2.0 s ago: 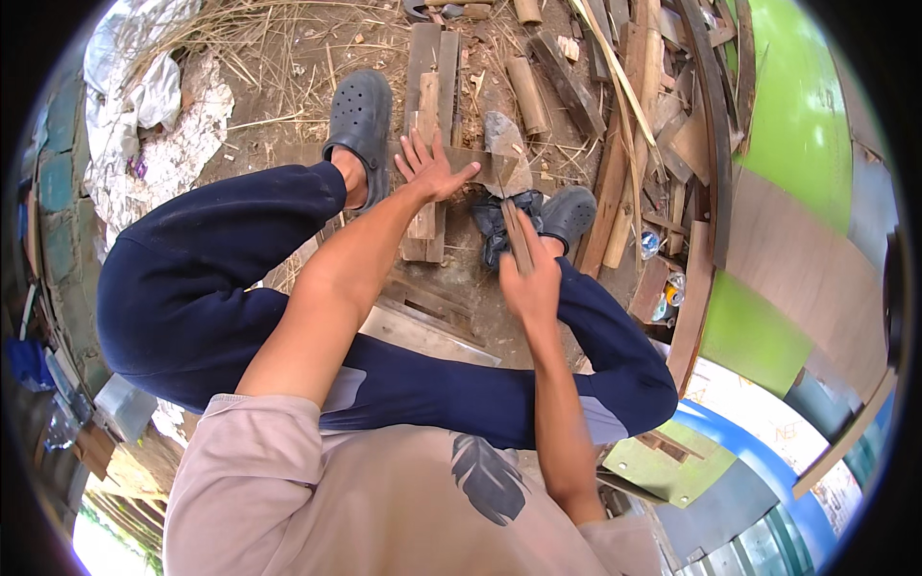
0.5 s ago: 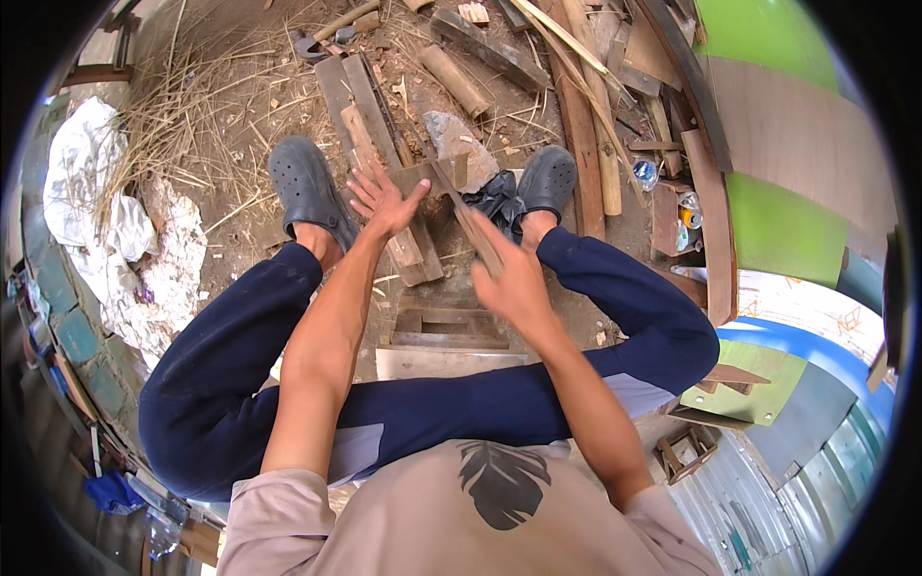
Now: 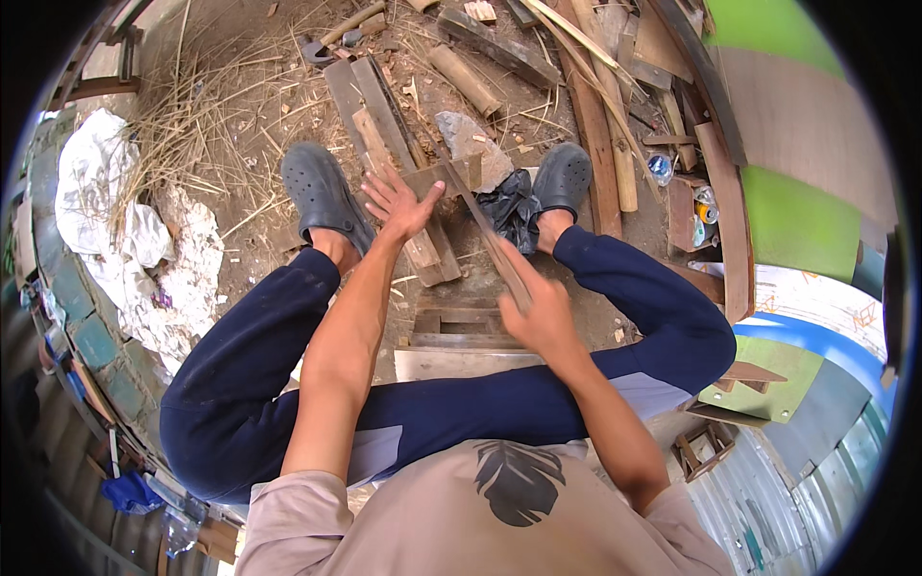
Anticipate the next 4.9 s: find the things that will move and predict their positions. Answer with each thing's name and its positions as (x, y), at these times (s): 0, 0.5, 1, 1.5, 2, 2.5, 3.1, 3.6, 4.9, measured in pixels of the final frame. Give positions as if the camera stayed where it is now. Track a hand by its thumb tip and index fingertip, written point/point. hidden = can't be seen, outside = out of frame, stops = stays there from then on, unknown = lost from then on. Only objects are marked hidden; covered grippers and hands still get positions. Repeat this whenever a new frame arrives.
hand saw with wooden handle: (483, 228) (509, 255) (509, 268) (479, 208) (479, 190) (516, 235) (510, 222) (514, 220) (513, 235)
pale grey stone: (474, 147) (474, 147) (474, 147) (474, 147) (474, 147) (474, 147) (467, 152) (484, 152) (517, 122)
right hand: (508, 298)/(505, 239) (542, 338)/(542, 278) (538, 360)/(541, 299) (493, 268)/(496, 214) (491, 265)/(495, 209) (548, 301)/(545, 246) (549, 307)/(544, 252) (546, 309)/(547, 249) (523, 286)/(527, 236)

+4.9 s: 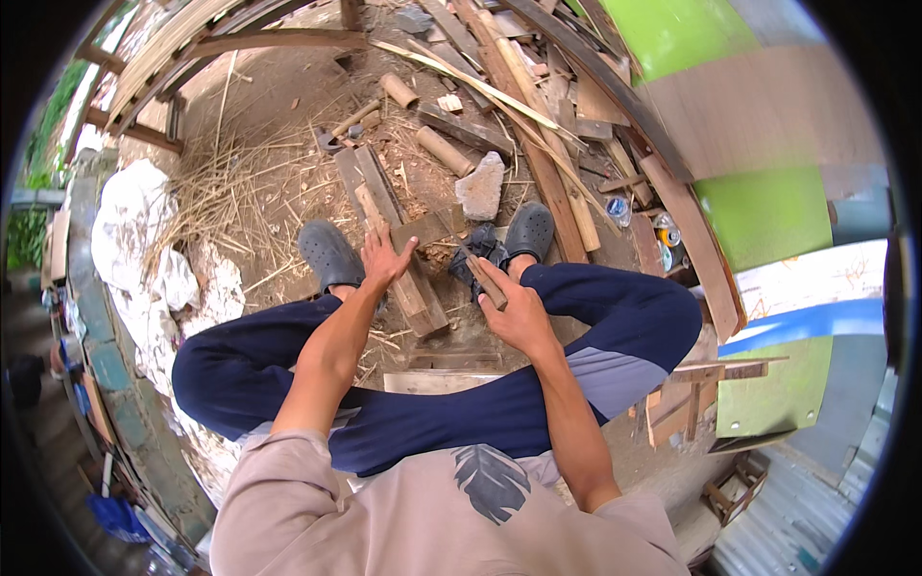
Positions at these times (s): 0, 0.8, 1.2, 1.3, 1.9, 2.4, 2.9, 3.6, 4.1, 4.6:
hand saw with wooden handle: (470, 259) (513, 232) (473, 274) (470, 269) (459, 261) (450, 254) (450, 255) (438, 221) (434, 218) (431, 217)
flat brown wooden plank: (388, 242) (384, 253) (384, 253) (387, 251) (387, 262) (389, 261) (388, 261) (391, 260) (383, 267) (379, 265)
left hand: (414, 238)/(384, 225) (513, 272)/(508, 233) (425, 271)/(423, 234) (412, 244)/(398, 221) (438, 220)/(431, 225) (430, 219)/(427, 224) (426, 222)/(419, 221) (431, 224)/(426, 223) (424, 220)/(420, 222) (419, 223)/(416, 224)
right hand: (483, 300)/(482, 260) (550, 297)/(556, 265) (496, 322)/(490, 284) (490, 323)/(484, 284) (490, 340)/(480, 295) (472, 324)/(467, 275) (476, 337)/(467, 281) (460, 272)/(453, 232) (458, 258)/(449, 223) (456, 276)/(448, 237)

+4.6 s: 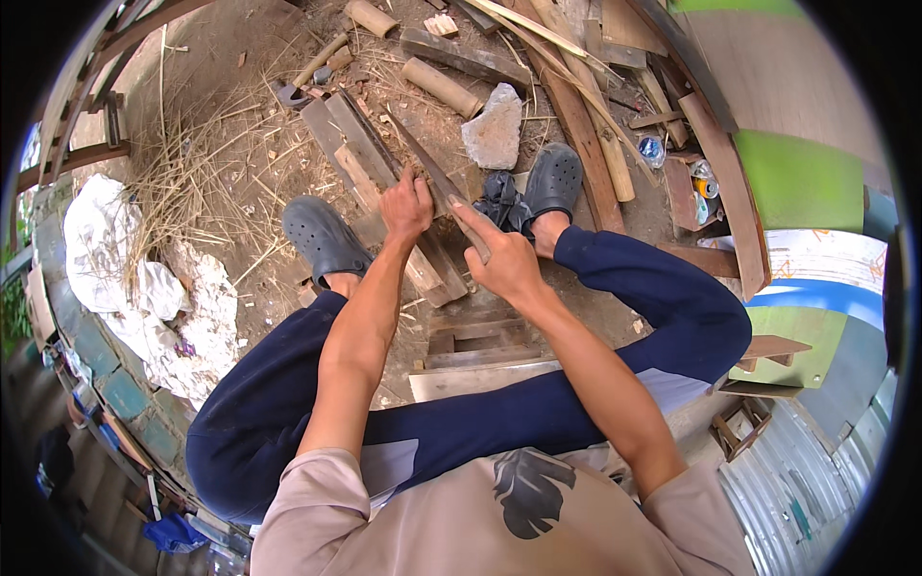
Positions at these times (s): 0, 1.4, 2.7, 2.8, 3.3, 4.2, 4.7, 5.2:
hand saw with wooden handle: (438, 183) (440, 178) (459, 203) (451, 194) (434, 174) (458, 200) (450, 184) (447, 185)
right hand: (478, 254)/(463, 208) (477, 233)/(460, 190) (553, 342)/(543, 297) (547, 335)/(536, 289) (477, 242)/(461, 195) (511, 296)/(498, 251) (491, 251)/(476, 204) (485, 264)/(471, 211)

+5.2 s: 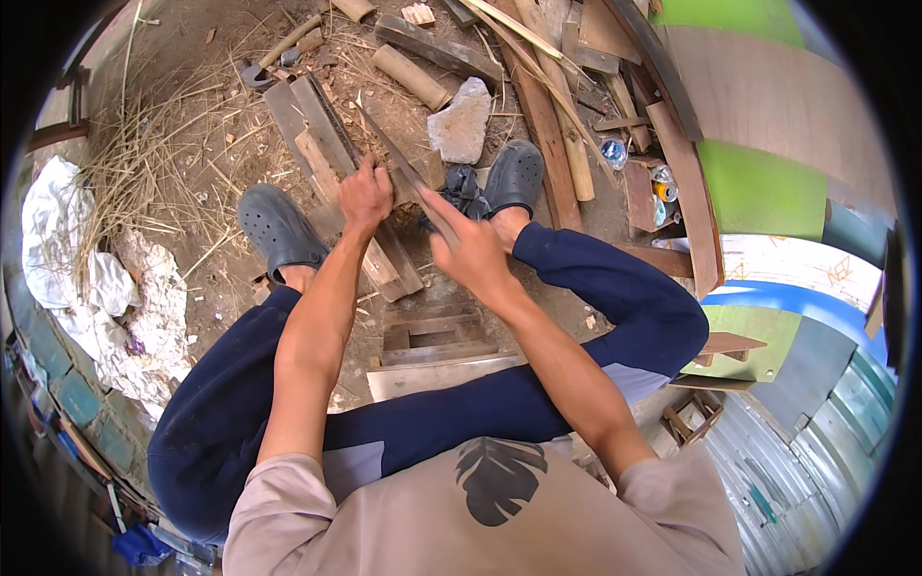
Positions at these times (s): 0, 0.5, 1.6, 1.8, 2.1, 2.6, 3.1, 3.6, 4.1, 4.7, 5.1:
hand saw with wooden handle: (412, 177) (395, 164) (449, 239) (449, 230) (444, 231) (436, 219) (452, 237) (461, 241) (415, 188) (566, 207) (537, 209)
flat brown wooden plank: (336, 217) (335, 217) (332, 217) (335, 215) (330, 214) (331, 218) (334, 218) (333, 217) (334, 218) (351, 199) (348, 196)
left hand: (378, 167)/(376, 165) (380, 169)/(376, 167) (374, 168)/(372, 169) (379, 169)/(376, 169) (372, 165)/(369, 165) (373, 166)/(370, 165) (376, 166)/(373, 165) (376, 166)/(370, 163) (368, 158)/(365, 160) (468, 231)/(460, 214) (339, 153)/(370, 164)
right hand: (446, 259)/(434, 204) (443, 247)/(427, 195) (482, 329)/(474, 271) (479, 316)/(468, 258) (481, 320)/(469, 262) (471, 305)/(460, 248) (494, 329)/(483, 274) (498, 319)/(485, 274) (460, 261)/(438, 212) (578, 299)/(588, 254) (555, 301)/(566, 255)

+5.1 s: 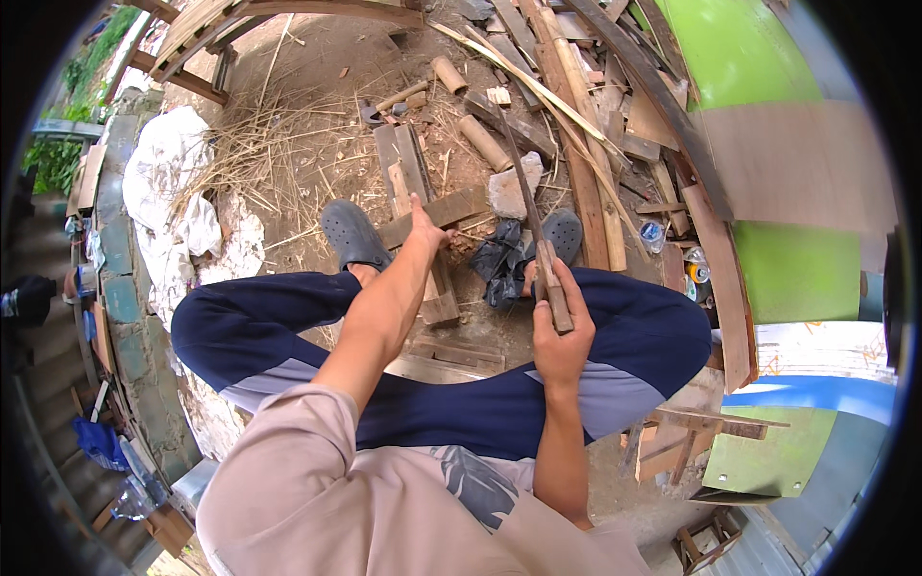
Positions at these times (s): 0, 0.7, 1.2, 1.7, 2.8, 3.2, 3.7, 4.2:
hand saw with wooden handle: (534, 223) (523, 223) (500, 262) (474, 277) (486, 271) (476, 270) (477, 279) (474, 281)
flat brown wooden plank: (413, 225) (400, 225) (406, 236) (403, 232) (405, 225) (381, 225) stops
left hand: (415, 192)/(439, 211) (429, 200)/(438, 213) (443, 213)/(448, 236) (440, 210)/(448, 235) (449, 212)/(456, 233) (446, 193)/(441, 201) (460, 202)/(452, 217) (464, 201)/(452, 217)
right hand: (544, 307)/(557, 266) (538, 301)/(546, 259) (527, 325)/(528, 284) (490, 331)/(491, 286) (498, 333)/(500, 289) (496, 330)/(496, 284) (488, 354)/(493, 304) (487, 353)/(492, 302)

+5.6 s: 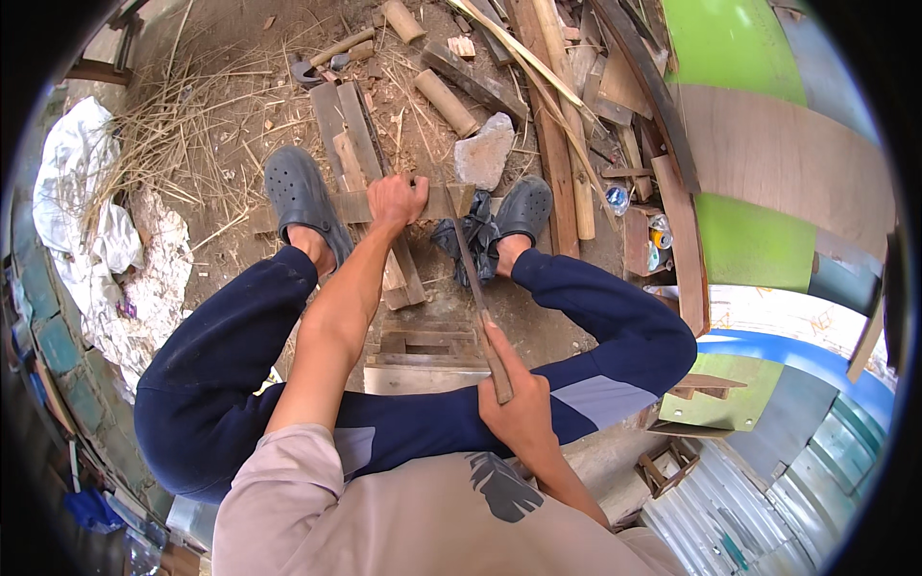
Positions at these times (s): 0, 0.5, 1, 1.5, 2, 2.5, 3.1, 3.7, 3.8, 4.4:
hand saw with wooden handle: (475, 292) (475, 283) (470, 270) (463, 234) (455, 208) (449, 187) (460, 238) (486, 304) (462, 225) (465, 208)
right hand: (484, 353)/(486, 292) (479, 343)/(486, 286) (479, 338)/(487, 283) (473, 305)/(479, 252) (465, 289)/(470, 238) (452, 264)/(460, 214) (466, 316)/(471, 260) (492, 379)/(497, 324) (478, 301)/(482, 247) (483, 269)/(482, 224)

